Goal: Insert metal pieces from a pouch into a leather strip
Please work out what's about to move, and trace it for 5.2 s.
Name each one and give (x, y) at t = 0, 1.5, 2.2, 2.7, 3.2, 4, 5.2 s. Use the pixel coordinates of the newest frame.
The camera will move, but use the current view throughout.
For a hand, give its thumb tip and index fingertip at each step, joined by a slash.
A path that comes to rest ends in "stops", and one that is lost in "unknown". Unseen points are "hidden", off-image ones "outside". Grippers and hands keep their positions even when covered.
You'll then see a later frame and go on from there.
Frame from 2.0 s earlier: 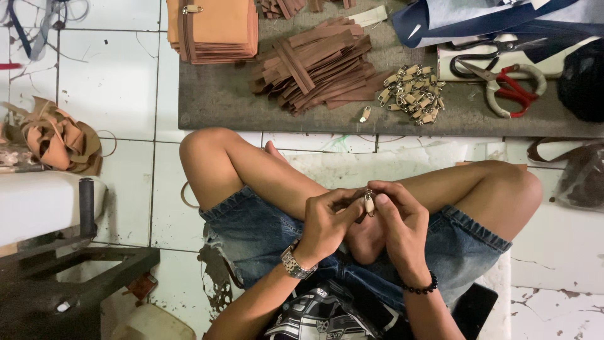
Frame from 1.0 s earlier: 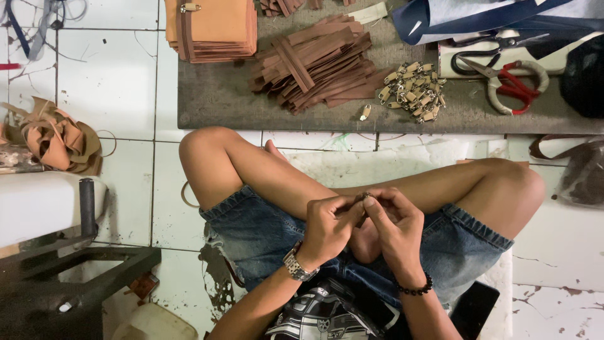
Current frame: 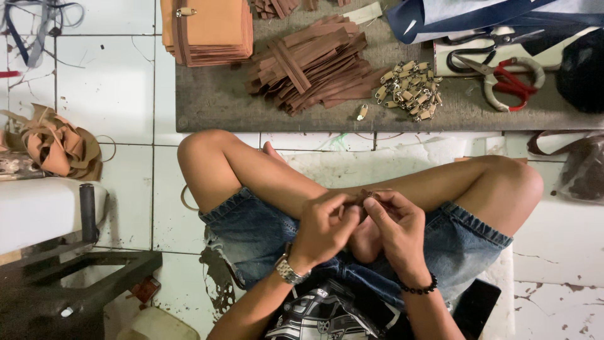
brown zipper strip: (361, 200) (358, 200) (357, 198) (349, 195) (348, 176) (343, 154) (342, 143)
metal zipper slider: hidden (361, 208) (358, 207) hidden hidden hidden (343, 139)
left hand: (358, 203)/(360, 205) (347, 195)/(357, 181) (361, 196)/(358, 201) (349, 177)/(348, 194) (351, 161)/(346, 178) (345, 137)/(347, 146) (327, 123)/(330, 119)
right hand: (365, 201)/(368, 200) (377, 207)/(376, 187) (364, 206)/(357, 201) (350, 196)/(348, 206) (346, 168)/(340, 176) (342, 147)/(340, 151) (354, 165)/(352, 155)

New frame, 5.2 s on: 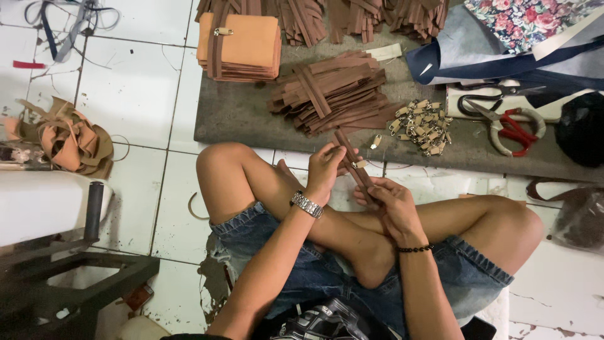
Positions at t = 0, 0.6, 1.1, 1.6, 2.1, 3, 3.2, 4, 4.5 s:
brown zipper strip: (358, 168) (370, 158) (314, 92) (228, 25) (227, 20) (230, 50) (231, 52) (225, 36) (226, 41)
metal zipper slider: (360, 164) (369, 156) (313, 98) (230, 31) (235, 40) (238, 46) (237, 45) (230, 44) (230, 40)
left hand: (346, 148)/(348, 144) (342, 150)/(340, 151) (291, 128)/(292, 125) (220, 70)/(229, 78) (223, 64)/(232, 69) (230, 70)/(238, 74) (232, 70)/(239, 73) (224, 72)/(233, 74) (221, 76)/(230, 77)
right hand: (367, 190)/(366, 181) (404, 165)/(414, 154) (331, 65)/(335, 35) outside outside (216, 23)/(220, 17) (212, 27)/(217, 21) (224, 1)/(229, 2) (326, 143)/(325, 144)

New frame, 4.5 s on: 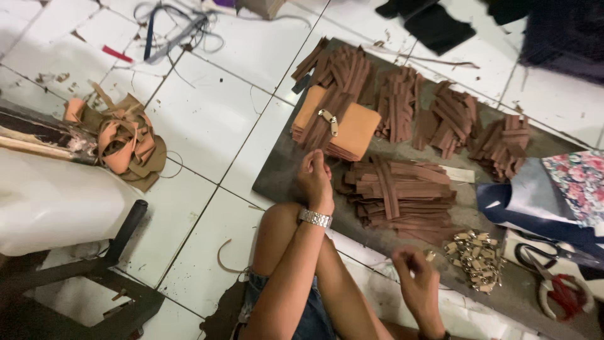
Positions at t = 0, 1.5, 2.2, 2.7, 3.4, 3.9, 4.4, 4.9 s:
brown zipper strip: (388, 188) (388, 188) (387, 182) (418, 252) (444, 328) outside outside (450, 336)
metal zipper slider: (430, 256) (433, 254) (441, 292) (450, 261) (474, 282) stops
left hand: (318, 153)/(323, 155) (410, 260)/(408, 254) (393, 216)/(402, 200) (443, 255)/(434, 245) outside outside outside outside
right hand: (397, 255)/(395, 255) (429, 256)/(438, 261) (447, 298)/(446, 295) (439, 277)/(443, 262) outside outside/(467, 334) outside outside

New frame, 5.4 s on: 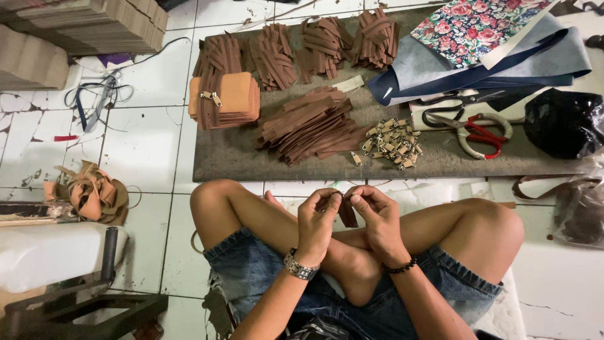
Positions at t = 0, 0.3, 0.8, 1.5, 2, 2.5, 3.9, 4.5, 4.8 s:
brown zipper strip: (346, 210) (342, 207) (331, 203) (306, 201) (319, 219) (322, 244) (322, 233) stops
metal zipper slider: (356, 159) (356, 159) (356, 159) (352, 164) (360, 214) (351, 234) (343, 227) stops
left hand: (338, 195)/(342, 194) (342, 201)/(343, 199) (331, 199)/(332, 197) (307, 197)/(310, 195) (324, 217)/(325, 215) (334, 245)/(333, 241) (332, 232)/(328, 235) (328, 228)/(328, 231) (322, 229)/(324, 227)
right hand: (349, 198)/(347, 199) (346, 200)/(345, 200) (342, 192)/(339, 190) (356, 163)/(351, 164) (364, 217)/(359, 209) (357, 237)/(361, 233) (346, 233)/(349, 225) stops

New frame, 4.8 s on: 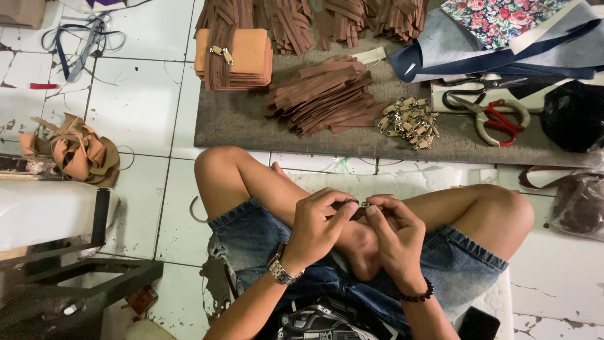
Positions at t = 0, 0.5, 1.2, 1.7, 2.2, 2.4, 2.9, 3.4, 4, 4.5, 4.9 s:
left hand: (354, 204)/(353, 202) (353, 207)/(351, 208) (353, 213)/(346, 220) (361, 217)/(360, 218) (362, 213)/(365, 212) (365, 215)/(364, 219) (366, 224)/(356, 231) (363, 217)/(369, 216) (368, 215)/(371, 215) stops
right hand: (370, 208)/(370, 203) (373, 210)/(369, 205) (368, 215)/(360, 212) (368, 210)/(364, 203) (375, 210)/(372, 202) (372, 211)/(368, 210) (370, 217)/(368, 218) (371, 219)/(370, 207) (374, 209)/(373, 204) (372, 213)/(370, 211) (369, 211)/(370, 205)

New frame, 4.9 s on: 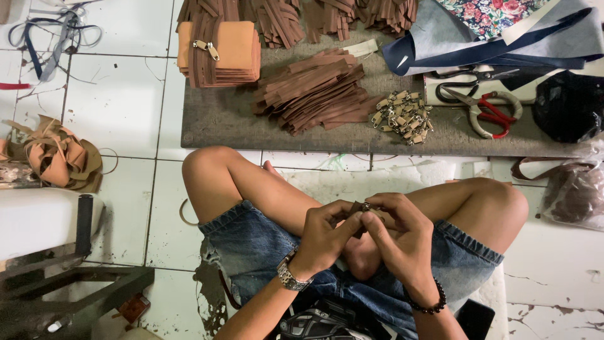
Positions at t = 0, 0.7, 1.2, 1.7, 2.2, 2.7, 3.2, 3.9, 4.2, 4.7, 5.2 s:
brown zipper strip: (355, 212) (356, 213) (358, 214) (359, 214) (358, 215) (358, 219) (358, 226) (361, 244) (362, 243) (361, 235) (361, 235)
metal zipper slider: (365, 207) (364, 208) (365, 210) (367, 210) (367, 210) (366, 215) (364, 226) (374, 246) (374, 244) (371, 233) (369, 233)
left hand: (365, 215)/(366, 217) (363, 218)/(366, 219) (366, 219)/(370, 216) (368, 218)/(369, 212) (366, 218)/(373, 214) (362, 221)/(368, 216) (356, 225)/(364, 221) (360, 237)/(370, 235) stops
right hand: (367, 212)/(366, 206) (366, 212)/(364, 211) (367, 213)/(363, 212) (369, 214)/(365, 210) (368, 213)/(366, 212) (366, 218)/(364, 215) (361, 228)/(362, 221) (367, 253)/(371, 237) (369, 248)/(368, 237) (366, 237)/(367, 230) (367, 237)/(363, 230)

